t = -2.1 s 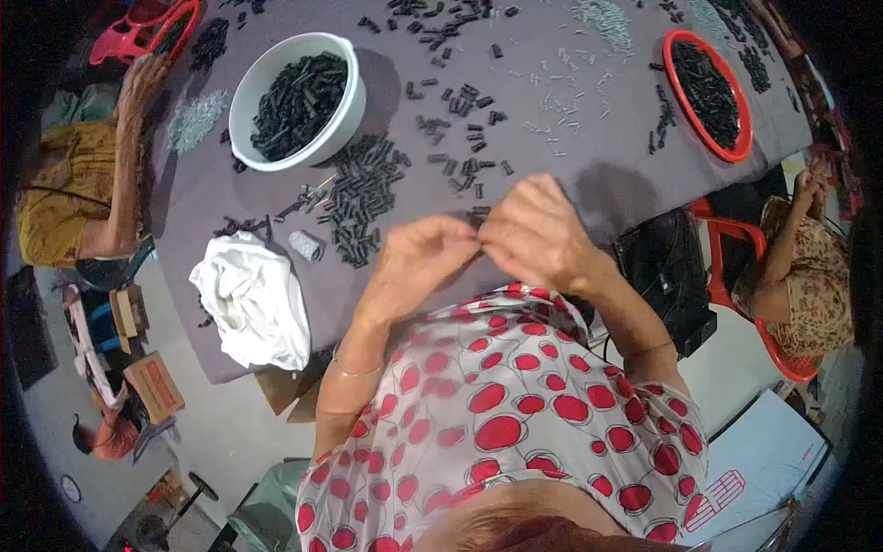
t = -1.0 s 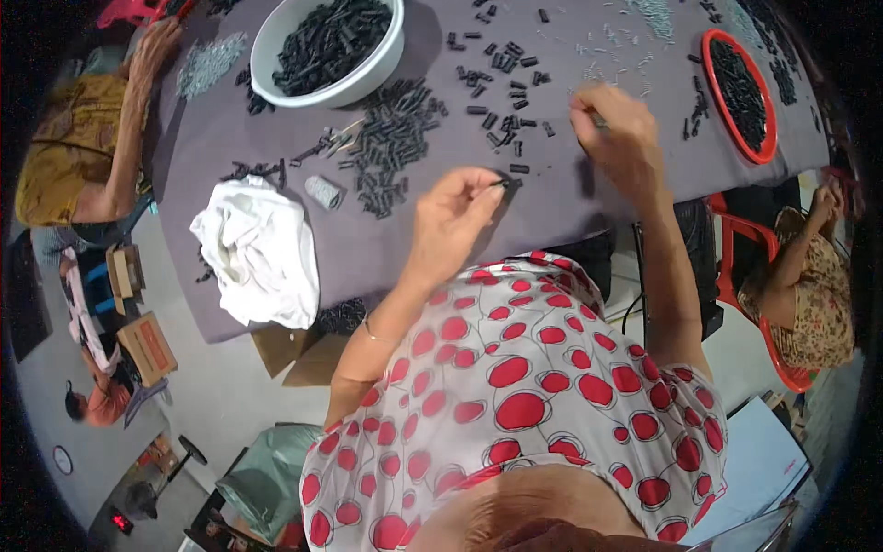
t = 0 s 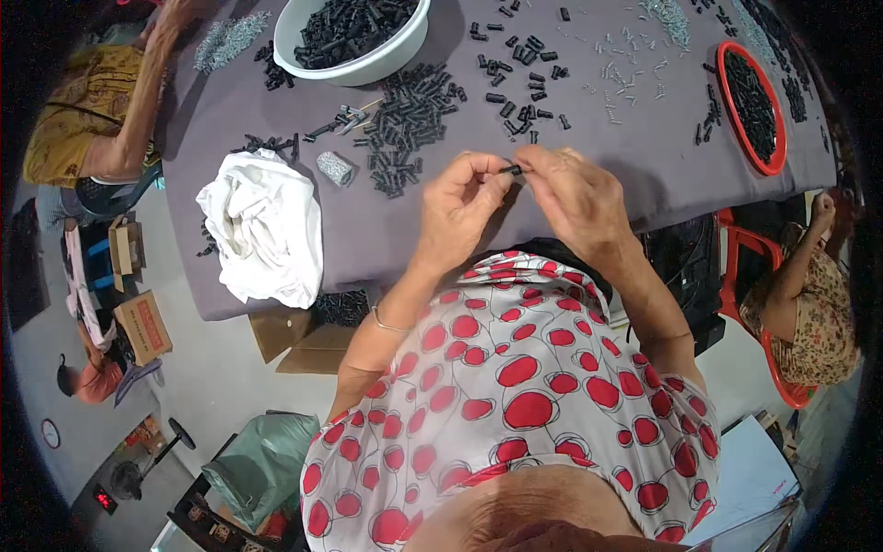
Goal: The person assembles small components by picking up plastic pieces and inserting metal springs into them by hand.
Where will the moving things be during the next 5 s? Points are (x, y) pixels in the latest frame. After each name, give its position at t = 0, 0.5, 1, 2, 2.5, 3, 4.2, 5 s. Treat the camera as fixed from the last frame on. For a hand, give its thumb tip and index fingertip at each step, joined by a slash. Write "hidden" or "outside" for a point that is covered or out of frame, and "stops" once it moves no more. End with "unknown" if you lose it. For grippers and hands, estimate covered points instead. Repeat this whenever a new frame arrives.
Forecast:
black plastic tube: (510, 170) (505, 174) (506, 175) (515, 174) (522, 192) (518, 195) (534, 189) (530, 185)
small black plastic plunger: (564, 121) (564, 121) (565, 128) (531, 180) (537, 194) (530, 197) (541, 185) hidden
left hand: (503, 178)/(505, 170) (500, 184)/(503, 173) (501, 183)/(502, 172) (509, 182)/(510, 173) (517, 198)/(518, 190) (512, 201)/(516, 197) (517, 193)/(528, 190) (520, 190)/(524, 189)
right hand: (532, 182)/(525, 156) (575, 143)/(578, 125) (566, 140)/(571, 131) (546, 184)/(546, 172) (556, 198)/(552, 187) (549, 204)/(544, 194) (535, 209)/(544, 168) (520, 217)/(532, 182)

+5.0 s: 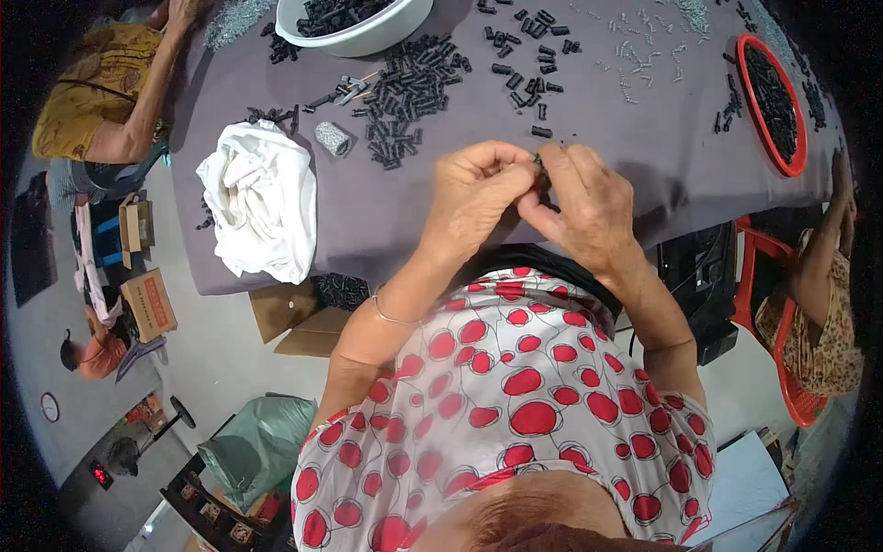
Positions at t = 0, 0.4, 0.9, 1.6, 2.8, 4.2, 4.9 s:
black plastic tube: (541, 131) (541, 131) (541, 131) (541, 131) (541, 131) (515, 142) (506, 132)
left hand: (525, 165)/(531, 165) (513, 158)/(522, 157) (514, 162)/(518, 161) (525, 176)/(527, 175) (523, 139)/(529, 112) (510, 154)/(506, 135) (502, 142)/(498, 128)
right hand: (526, 196)/(539, 157) (533, 183)/(549, 161) (530, 183)/(547, 161) (564, 130)/(561, 110) (574, 122)/(586, 79) (551, 148)/(549, 134) (558, 151)/(554, 138)

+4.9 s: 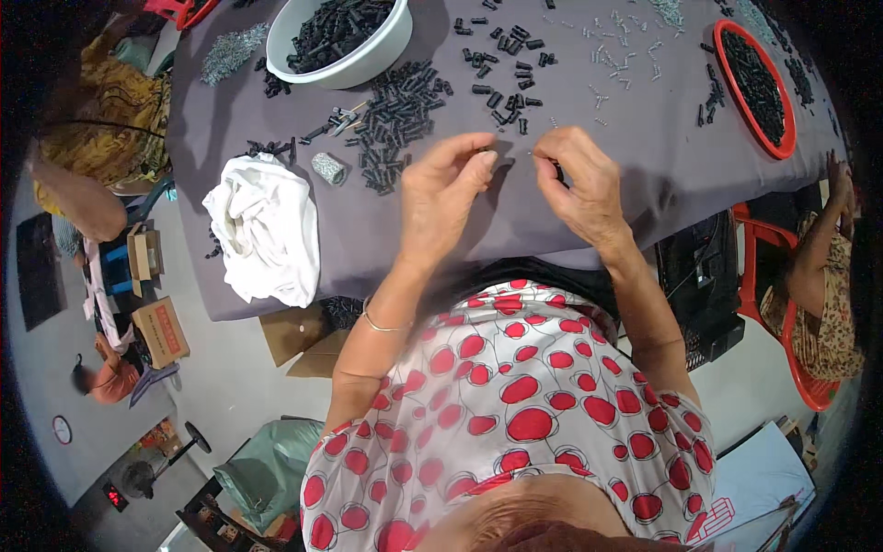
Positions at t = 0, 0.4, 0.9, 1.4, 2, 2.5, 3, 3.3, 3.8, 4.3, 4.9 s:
black plastic tube: (491, 149) (507, 172) (507, 183) (515, 212) (504, 180) (504, 176) (503, 168) (522, 178) (524, 176) (531, 166) (525, 159)
small black plastic plunger: (523, 126) (523, 126) (523, 126) (523, 126) (522, 124) (529, 138) (537, 154) (533, 173) (532, 174) (535, 164) (525, 157)
small metal spring: (531, 153) (524, 171) hidden hidden hidden hidden hidden hidden hidden hidden hidden
left hand: (489, 160)/(484, 145) (499, 183)/(500, 165) (500, 191)/(503, 175) (506, 209)/(518, 201) (490, 185)/(502, 177) (489, 182)/(501, 176) (491, 175)/(500, 165) (507, 184)/(518, 176) (511, 181)/(520, 176) (520, 175)/(531, 171) (512, 165)/(528, 163)
right hand: (544, 162)/(539, 151) (538, 178)/(535, 165) (531, 194)/(522, 176) (526, 214)/(519, 194) (524, 132)/(530, 123) (537, 143)/(530, 130) (547, 152)/(545, 138) (546, 178)/(549, 164) (543, 180)/(545, 170) (547, 175)/(548, 164) (532, 177)/(535, 152)

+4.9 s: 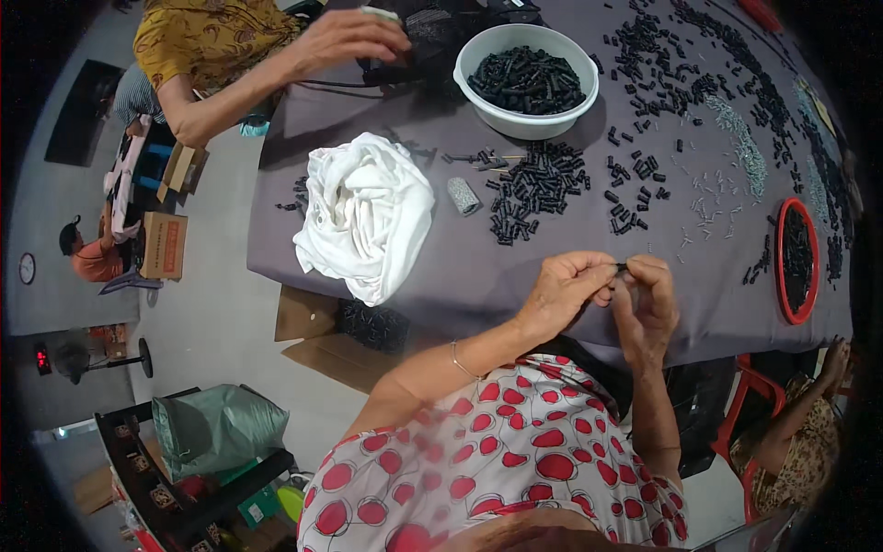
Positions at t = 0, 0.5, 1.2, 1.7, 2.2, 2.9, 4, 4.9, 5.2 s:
left hand: (607, 267)/(616, 270) (614, 261)/(628, 268) (619, 273)/(624, 276) (604, 260)/(609, 265) (610, 277)/(610, 280) (613, 280)/(612, 281) (595, 274)/(596, 278) (602, 267)/(600, 269) (594, 271)/(591, 269)
right hand: (616, 283)/(630, 265) (621, 280)/(636, 259) (614, 285)/(639, 264) (600, 285)/(623, 254) (596, 298)/(616, 274) (604, 290)/(620, 272) (586, 287)/(609, 283) (597, 279)/(618, 287) (590, 283)/(610, 287)

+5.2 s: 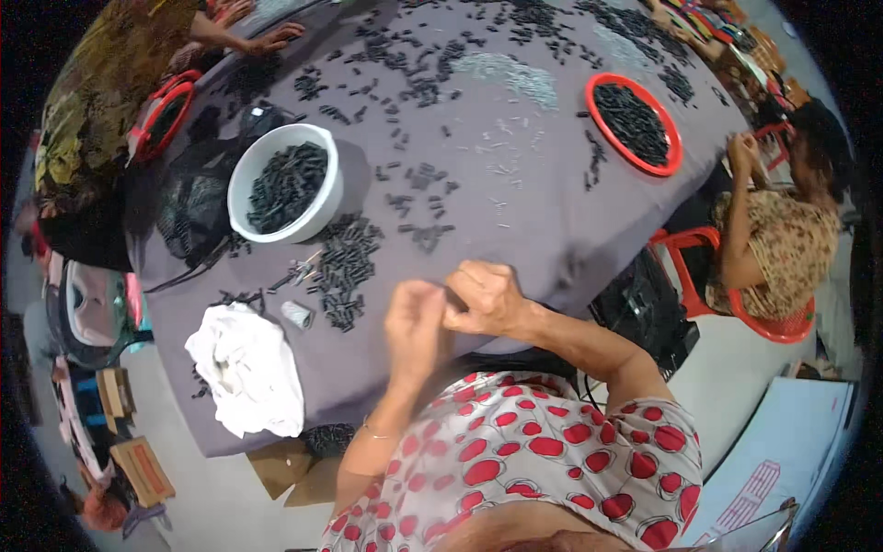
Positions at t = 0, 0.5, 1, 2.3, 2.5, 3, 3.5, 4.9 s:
left hand: (437, 293)/(434, 293) (436, 287)/(439, 288) (444, 288)/(449, 291) (431, 314)/(427, 302) (428, 317)/(421, 307) (430, 315)/(427, 306) (425, 316)/(421, 309) (417, 314)/(416, 306)
right hand: (444, 302)/(462, 294) (448, 294)/(471, 291) (449, 298)/(453, 279) (452, 294)/(445, 285) (462, 333)/(455, 307) (738, 470)/(752, 462) (699, 540)/(722, 538) (577, 528)/(579, 524)

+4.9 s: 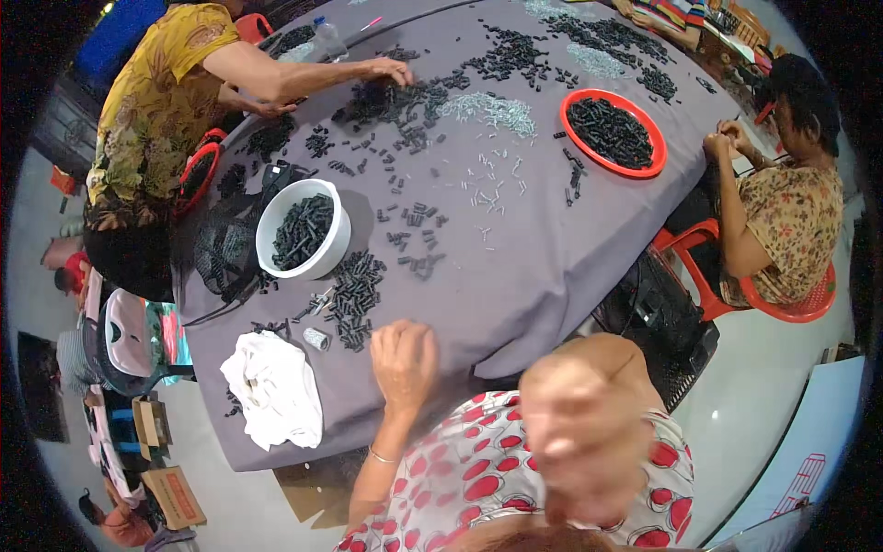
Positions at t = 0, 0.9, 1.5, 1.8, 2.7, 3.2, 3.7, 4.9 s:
right hand: (538, 517)/(528, 507) (495, 476)/(472, 481) (484, 331)/(465, 311) (559, 183)/(556, 176) (558, 208)/(561, 199) (538, 235)/(538, 227) (580, 164)/(581, 163) (577, 137)/(574, 131)

